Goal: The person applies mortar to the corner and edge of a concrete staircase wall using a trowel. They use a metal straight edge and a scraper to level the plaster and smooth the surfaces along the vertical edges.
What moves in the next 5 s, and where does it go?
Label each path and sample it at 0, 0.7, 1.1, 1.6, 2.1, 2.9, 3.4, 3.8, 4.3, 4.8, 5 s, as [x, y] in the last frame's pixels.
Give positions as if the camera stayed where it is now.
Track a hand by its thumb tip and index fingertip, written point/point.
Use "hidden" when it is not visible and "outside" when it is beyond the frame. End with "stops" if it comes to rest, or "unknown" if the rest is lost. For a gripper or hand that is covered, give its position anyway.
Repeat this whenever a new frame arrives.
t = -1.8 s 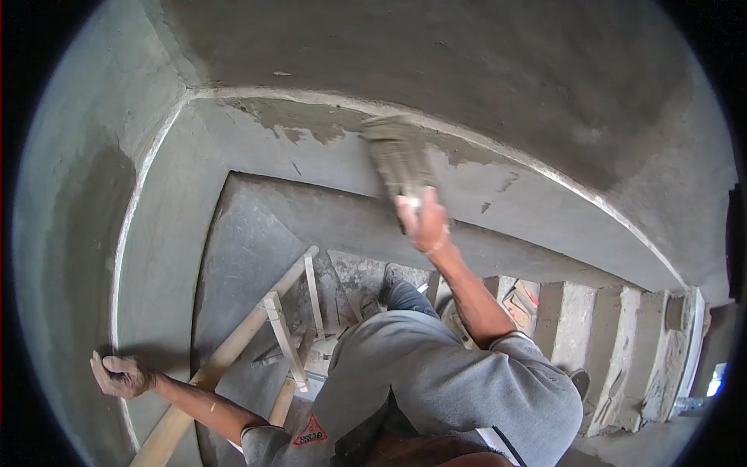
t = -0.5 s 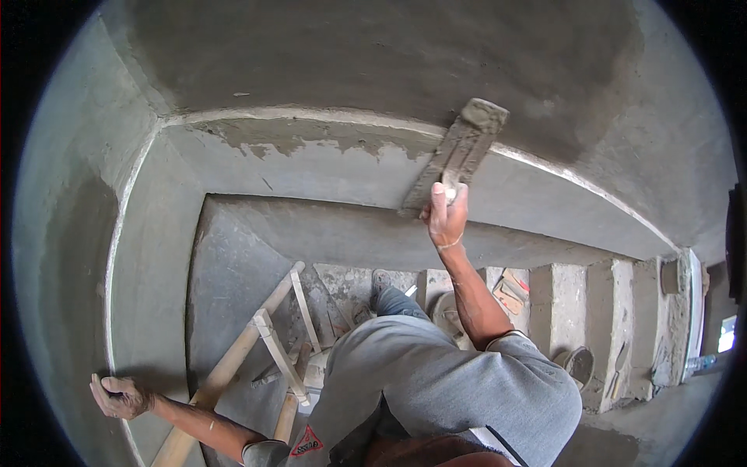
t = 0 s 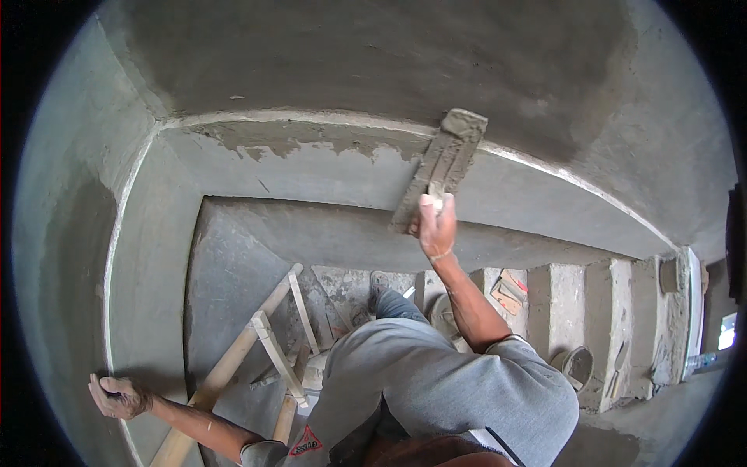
long rectangular plastering trowel: [441, 172] [377, 197] [476, 198] [311, 177] [410, 191] [309, 187] [366, 148] [321, 198] [330, 201] [337, 212] [384, 188]
right hand: [421, 199]/[427, 203] [382, 226]/[399, 221] [461, 217]/[465, 223] [326, 206]/[341, 201] [407, 208]/[412, 210] [313, 202]/[325, 201] [350, 187]/[355, 185] [320, 225]/[331, 221] [338, 231]/[351, 224] [352, 234]/[365, 227] [379, 213]/[387, 212]

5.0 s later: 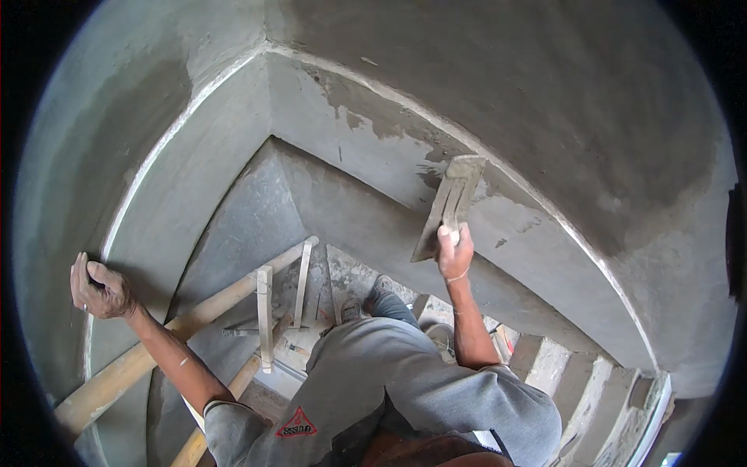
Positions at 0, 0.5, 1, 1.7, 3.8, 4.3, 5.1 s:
long rectangular plastering trowel: [449, 208] [397, 197] [435, 194] [407, 165] [397, 170] [461, 204] [372, 226]
left hand: [86, 263]/[81, 255] [86, 259]/[82, 251] [85, 260]/[81, 252] [85, 263]/[82, 254] [87, 258]/[85, 249] [87, 260]/[83, 253] [158, 273]/[158, 261]
right hand: [436, 228]/[442, 230] [409, 223]/[425, 226] [427, 221]/[439, 223] [402, 198]/[411, 199] [383, 196]/[398, 196] [447, 220]/[446, 222] [371, 264]/[384, 258]

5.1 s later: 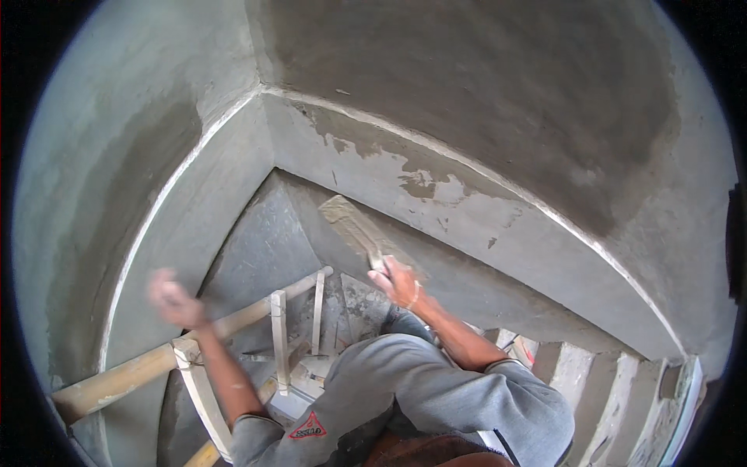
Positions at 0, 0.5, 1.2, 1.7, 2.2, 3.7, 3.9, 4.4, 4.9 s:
long rectangular plastering trowel: [369, 241] [348, 259] [360, 262] [366, 227] [445, 304] [515, 381] [521, 384] [550, 392] [580, 411]
mortar-covered scraper: hidden hidden hidden hidden [558, 446] [546, 462] [546, 457] [569, 464] [611, 464]
left hand: [176, 281]/[177, 271] [359, 280]/[367, 280] [347, 262]/[364, 252] [379, 249]/[372, 250] [429, 311]/[424, 299] [507, 383]/[504, 367] [516, 387]/[513, 372] [540, 399]/[541, 384] [570, 421]/[575, 412]
right hand: [370, 275]/[383, 270] [364, 293]/[364, 277] [496, 312]/[495, 304] [490, 339]/[487, 338] [467, 380]/[466, 380] [540, 458]/[538, 458] [537, 457]/[535, 458] outside outside

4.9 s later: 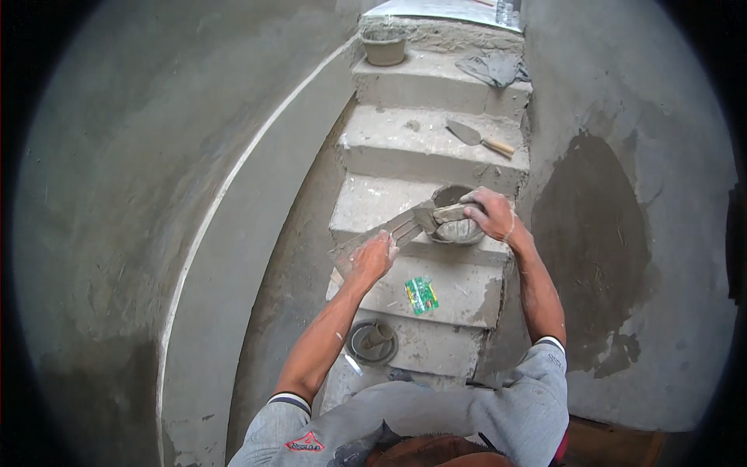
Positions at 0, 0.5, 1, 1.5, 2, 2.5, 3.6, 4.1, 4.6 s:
long rectangular plastering trowel: [383, 237] [401, 227] [382, 256] [379, 268] [350, 301] [325, 322] [262, 364] [223, 423] outside
mortar-covered scraper: [447, 214] [469, 195] [478, 209] [466, 227] [393, 262] [375, 224] [445, 224] [455, 236] [455, 236]
left hand: [396, 251]/[385, 244] [411, 240]/[401, 233] [394, 262]/[382, 257] [366, 268]/[379, 270] [341, 316]/[350, 312] [326, 327]/[336, 322] [263, 379]/[268, 362] [242, 450]/[237, 431] outside
right hand: [471, 209]/[469, 199] [486, 191]/[483, 184] [492, 207]/[491, 203] [498, 242]/[492, 236] [436, 252]/[430, 248] [410, 255]/[413, 231] [454, 230]/[455, 234] [392, 284]/[393, 282] [302, 371]/[300, 368]

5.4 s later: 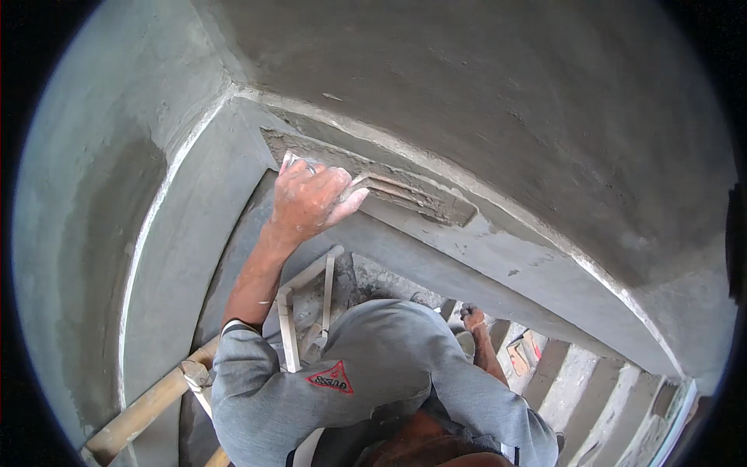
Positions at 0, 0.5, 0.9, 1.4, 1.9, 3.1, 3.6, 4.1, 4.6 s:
long rectangular plastering trowel: [365, 181] [367, 202] [403, 195] [398, 221] [383, 203] [389, 230] [397, 208] [492, 285] [466, 218]
left hand: [360, 193]/[345, 184] [361, 208]/[347, 194] [396, 215]/[377, 207] [386, 229]/[372, 222] [377, 212]/[362, 199] [375, 244]/[359, 238] [386, 217]/[378, 227] [480, 286]/[467, 283] [462, 229]/[437, 226]
right hand: [465, 311]/[463, 307] [465, 315]/[460, 311] [460, 308]/[457, 305] [460, 312]/[457, 307] [458, 301]/[455, 299] [459, 318]/[456, 313] [468, 307]/[464, 302] [482, 327]/[480, 323] [489, 329]/[488, 325]

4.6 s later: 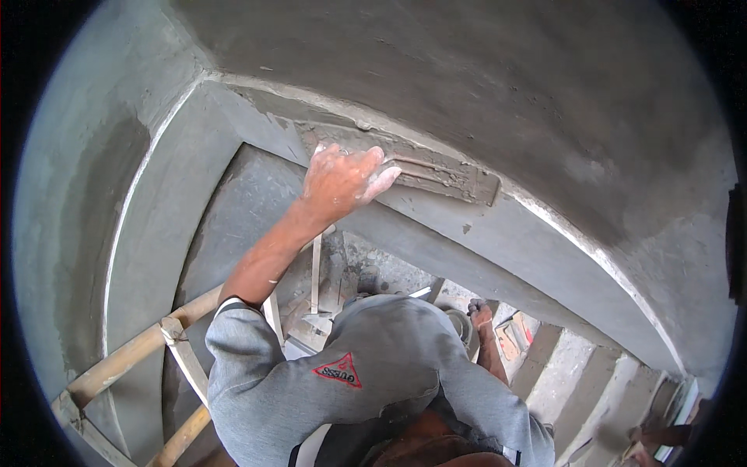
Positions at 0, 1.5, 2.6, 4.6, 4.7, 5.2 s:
long rectangular plastering trowel: [397, 163] [440, 195] [435, 245] [317, 128] [329, 112] [310, 135]
left hand: [394, 174]/[367, 172] [438, 207]/[415, 199] [423, 251]/[408, 247] [313, 143]/[297, 150] [319, 129]/[305, 138] [314, 154]/[317, 169]
right hand: [471, 305]/[471, 302] [474, 317]/[474, 315] [477, 315]/[474, 313] [463, 304]/[462, 302] [464, 305]/[462, 302] [458, 288]/[456, 286]

